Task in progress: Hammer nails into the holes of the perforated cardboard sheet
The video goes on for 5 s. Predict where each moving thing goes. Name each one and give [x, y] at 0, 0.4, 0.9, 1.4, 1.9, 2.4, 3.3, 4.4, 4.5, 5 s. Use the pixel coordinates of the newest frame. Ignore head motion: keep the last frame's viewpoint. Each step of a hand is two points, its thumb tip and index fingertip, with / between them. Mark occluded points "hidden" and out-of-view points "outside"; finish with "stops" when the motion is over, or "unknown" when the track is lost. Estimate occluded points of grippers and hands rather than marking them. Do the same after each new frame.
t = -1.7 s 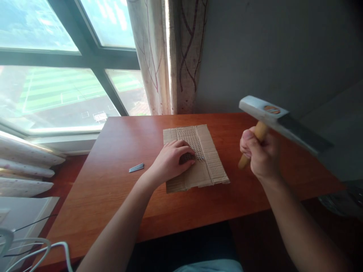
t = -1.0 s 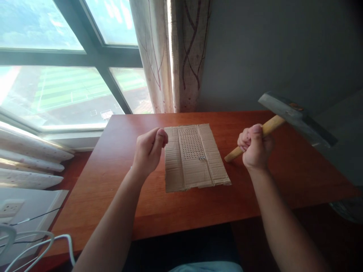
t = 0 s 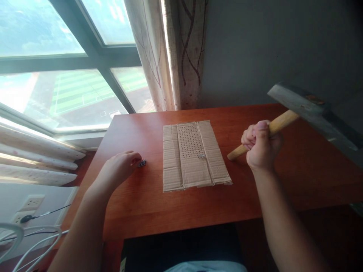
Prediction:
hammer with wooden handle: [280, 123] [281, 124] [280, 123] [283, 123] [284, 124] [270, 122] [222, 149] [222, 152] [228, 149] [220, 155]
steel nail: hidden [141, 160] [183, 146] [193, 152] [193, 153] [193, 154] stops
right hand: [260, 122]/[260, 140] [260, 122]/[260, 140] [260, 122]/[260, 141] [262, 123]/[262, 141] [263, 123]/[263, 141] [251, 124]/[255, 142] [225, 158]/[243, 170] [223, 159]/[241, 172] [224, 157]/[243, 171] [220, 161]/[236, 173]

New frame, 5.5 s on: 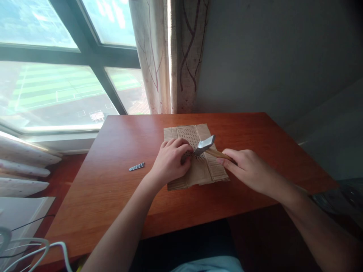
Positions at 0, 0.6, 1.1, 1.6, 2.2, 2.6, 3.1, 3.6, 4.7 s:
hammer with wooden handle: [217, 154] [215, 157] [278, 129] [259, 126] [251, 124] [253, 126] [258, 127] [255, 129] [260, 127]
steel nail: hidden hidden hidden hidden hidden hidden [139, 164] [140, 164] [192, 154]
left hand: [188, 159]/[194, 154] [187, 158]/[192, 154] [187, 158]/[193, 154] [186, 157]/[193, 154] [141, 158]/[140, 161] unknown
right hand: [219, 160]/[232, 169] [217, 162]/[228, 170] [256, 121]/[254, 140] [244, 121]/[245, 138] [237, 121]/[241, 138] [239, 123]/[242, 140] [243, 125]/[245, 141] [240, 126]/[243, 143] [243, 124]/[245, 140]

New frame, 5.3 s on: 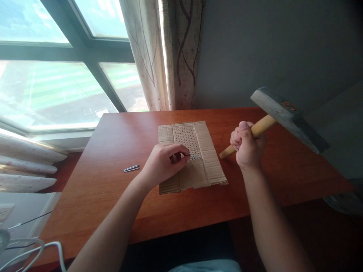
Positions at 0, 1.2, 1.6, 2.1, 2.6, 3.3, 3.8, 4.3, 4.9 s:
hammer with wooden handle: [263, 125] [222, 148] [217, 154] [221, 152] [214, 156] [214, 157] [210, 160] [219, 152] [269, 127]
right hand: [243, 122]/[245, 141] [219, 156]/[237, 168] [217, 160]/[234, 171] [218, 160]/[235, 173] [215, 164]/[231, 175] [213, 164]/[230, 174] [211, 166]/[227, 176] [215, 159]/[231, 170] [251, 124]/[254, 142]

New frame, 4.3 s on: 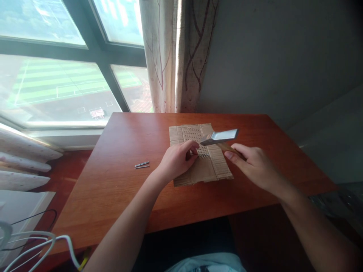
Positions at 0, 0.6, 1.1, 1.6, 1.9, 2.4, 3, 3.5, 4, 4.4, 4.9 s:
hammer with wooden handle: [228, 149] [270, 129] [260, 124] [268, 125] [269, 127] [269, 127] [270, 127] [269, 127] [270, 127] [267, 129] [231, 150]
steel nail: hidden hidden hidden hidden hidden [145, 161] [156, 148] [199, 151] [197, 154] stops
left hand: [193, 157]/[198, 152] [192, 157]/[198, 156] [164, 146]/[164, 145] [141, 161]/[141, 163] [141, 161]/[141, 164] [143, 162]/[141, 166] [155, 153]/[152, 152] [196, 154]/[196, 155] [194, 155]/[194, 156] stops
right hand: [225, 155]/[238, 165] [255, 126]/[257, 142] [250, 123]/[249, 140] [257, 124]/[253, 141] [257, 125]/[254, 141] [258, 125]/[255, 141] [257, 125]/[255, 141] [255, 126]/[254, 142] [258, 125]/[256, 142] [252, 127]/[252, 143] [225, 154]/[234, 161]

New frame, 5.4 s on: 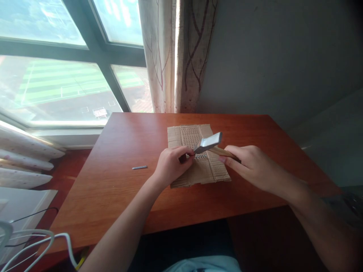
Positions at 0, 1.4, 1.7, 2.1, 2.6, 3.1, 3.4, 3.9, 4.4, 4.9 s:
hammer with wooden handle: [220, 152] [220, 154] [219, 154] [216, 155] [215, 157] [246, 142] [269, 131] [267, 127] stops
left hand: [190, 157]/[192, 159] [190, 158]/[191, 159] [189, 159]/[191, 155] [189, 159]/[192, 152] [188, 160]/[192, 152] [188, 159]/[193, 155] [169, 151]/[171, 149] [139, 164]/[140, 163] [140, 166]/[141, 170] [145, 162]/[144, 164]
right hand: [220, 158]/[233, 167] [218, 161]/[229, 170] [217, 161]/[229, 170] [216, 160]/[226, 170] [214, 161]/[223, 171] unknown

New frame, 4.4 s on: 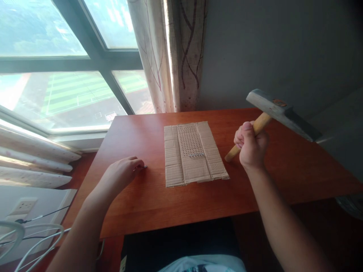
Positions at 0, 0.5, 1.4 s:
steel nail: [142, 167] [145, 163] [185, 153]
left hand: [140, 167]/[142, 170] [144, 163]/[144, 165] [183, 154]/[184, 155]
right hand: [246, 123]/[248, 140] [248, 123]/[249, 139] [255, 121]/[252, 139]

